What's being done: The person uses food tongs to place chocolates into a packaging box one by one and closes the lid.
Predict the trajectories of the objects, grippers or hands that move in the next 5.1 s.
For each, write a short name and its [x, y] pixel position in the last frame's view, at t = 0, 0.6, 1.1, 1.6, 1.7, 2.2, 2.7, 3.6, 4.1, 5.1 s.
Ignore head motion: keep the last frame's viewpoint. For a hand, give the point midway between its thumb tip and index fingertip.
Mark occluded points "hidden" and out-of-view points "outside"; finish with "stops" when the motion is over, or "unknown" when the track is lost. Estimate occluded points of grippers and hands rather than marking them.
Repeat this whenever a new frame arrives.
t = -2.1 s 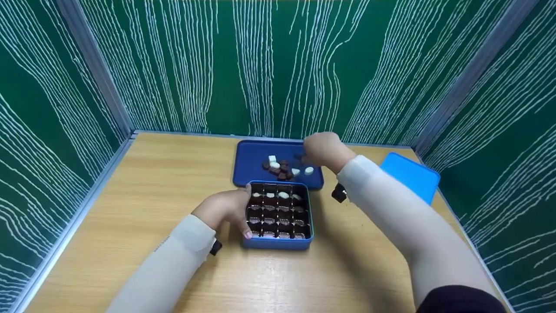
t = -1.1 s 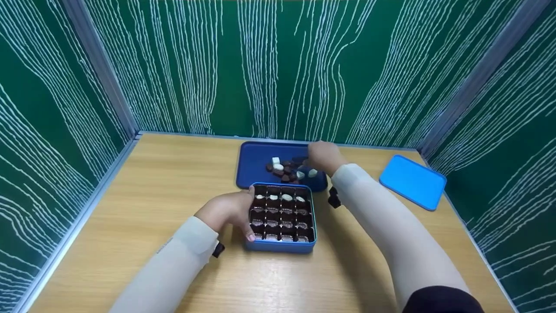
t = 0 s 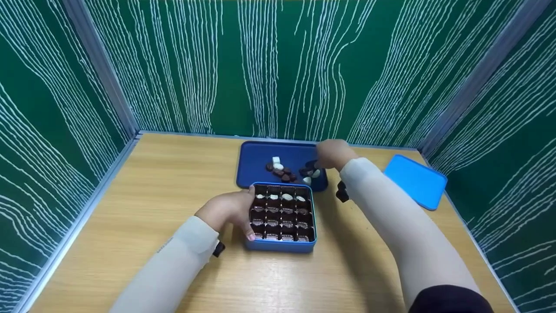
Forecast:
small metal food tongs: [312, 167] [311, 167] [311, 165] [302, 176] [302, 181] [294, 196] [290, 199] [291, 180] [279, 165] [274, 171]
brown chocolate piece: [304, 173] [303, 173] [304, 169] [294, 183] [293, 188] [289, 204] [288, 209] stops
right hand: [332, 162] [330, 164] [331, 163] [328, 177] [327, 180] [317, 192] [307, 192] [309, 181] [299, 165] [294, 170]

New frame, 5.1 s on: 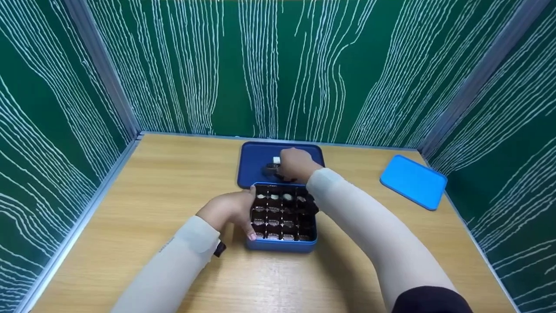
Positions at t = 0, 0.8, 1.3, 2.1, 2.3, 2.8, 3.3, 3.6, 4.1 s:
small metal food tongs: [275, 171] [276, 172] [277, 166] [282, 196] [279, 195] [274, 201] [288, 171] [299, 163] [298, 167]
brown chocolate piece: [269, 170] [270, 173] [269, 170] [274, 203] [273, 204] [274, 209] stops
right hand: [295, 171] [297, 174] [301, 170] [307, 193] [304, 193] [297, 195] [310, 174] [319, 162] [318, 167]

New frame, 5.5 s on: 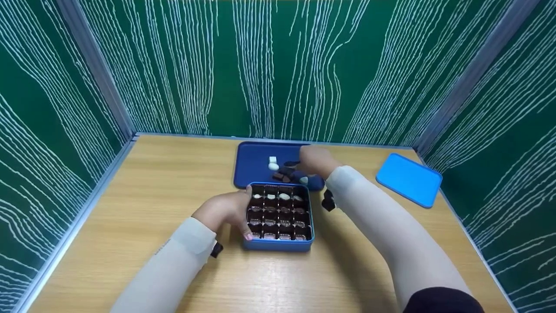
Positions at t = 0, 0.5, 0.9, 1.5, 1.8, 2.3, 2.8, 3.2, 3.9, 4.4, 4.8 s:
small metal food tongs: [294, 167] [293, 168] [291, 165] [277, 175] [265, 191] [257, 194] [254, 200] [255, 200] [274, 177] [316, 165] [312, 176]
brown chocolate piece: [286, 171] [286, 171] [283, 169] [267, 181] [257, 199] [254, 204] stops
right hand: [311, 167] [310, 168] [310, 167] [300, 178] [289, 189] [279, 191] [275, 189] [272, 185] [293, 175] [330, 164] [329, 171]

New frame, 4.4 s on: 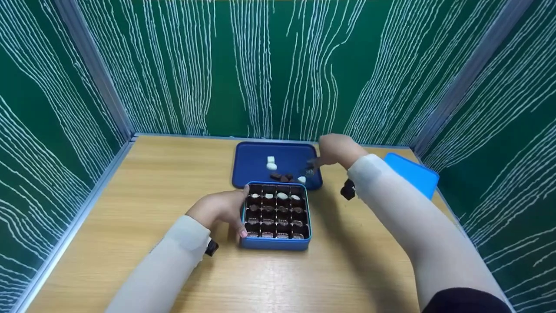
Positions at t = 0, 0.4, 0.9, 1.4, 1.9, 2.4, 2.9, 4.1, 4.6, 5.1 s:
small metal food tongs: [314, 164] [309, 175] [307, 175] [309, 171] [302, 210] [299, 215] [303, 199] [309, 171] stops
white heart-shaped chocolate: [301, 179] [301, 179] [302, 179] [304, 175] [299, 217] [298, 223] stops
right hand: [328, 163] [326, 170] [324, 172] [326, 168] [325, 205] [318, 209] [320, 196] [328, 166] stops

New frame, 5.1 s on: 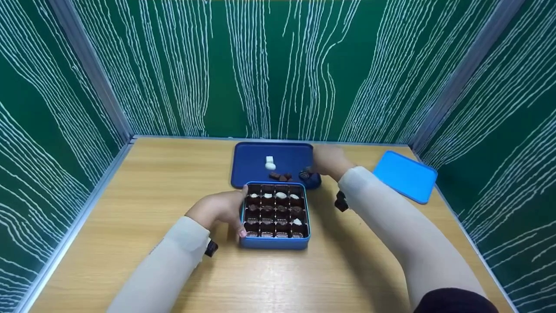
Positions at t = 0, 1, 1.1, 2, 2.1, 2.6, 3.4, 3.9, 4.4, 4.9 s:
small metal food tongs: [308, 172] [308, 166] [305, 166] [285, 213] [284, 214] [286, 206] [278, 163] stops
white oval chocolate: [304, 175] [302, 170] [299, 170] [281, 219] stops
right hand: [324, 167] [324, 165] [324, 165] [304, 205] [303, 206] [305, 205] [299, 164] [296, 165] [297, 164] [302, 163]

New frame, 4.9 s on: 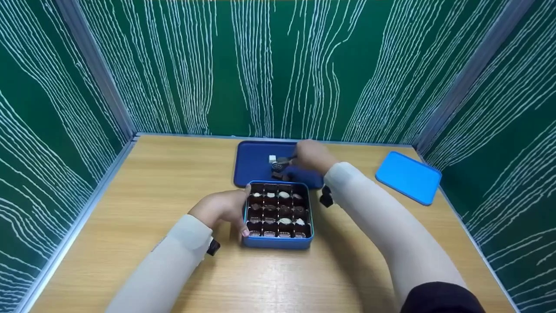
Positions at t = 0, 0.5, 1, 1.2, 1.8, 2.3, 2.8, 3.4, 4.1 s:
small metal food tongs: [284, 162] [285, 180] [276, 207] [275, 209] [270, 213] [276, 173] [282, 157] [283, 161] [290, 164]
white oval chocolate: [277, 164] [273, 187] [269, 215] [269, 217] stops
white square chocolate: [272, 158] [272, 158] [272, 158] [272, 158] [272, 158] [272, 158] [272, 158] [279, 161] [286, 167]
right hand: [306, 163] [308, 183] [302, 204] [300, 206] [290, 205] [296, 179] [299, 160] [301, 161] [309, 162]

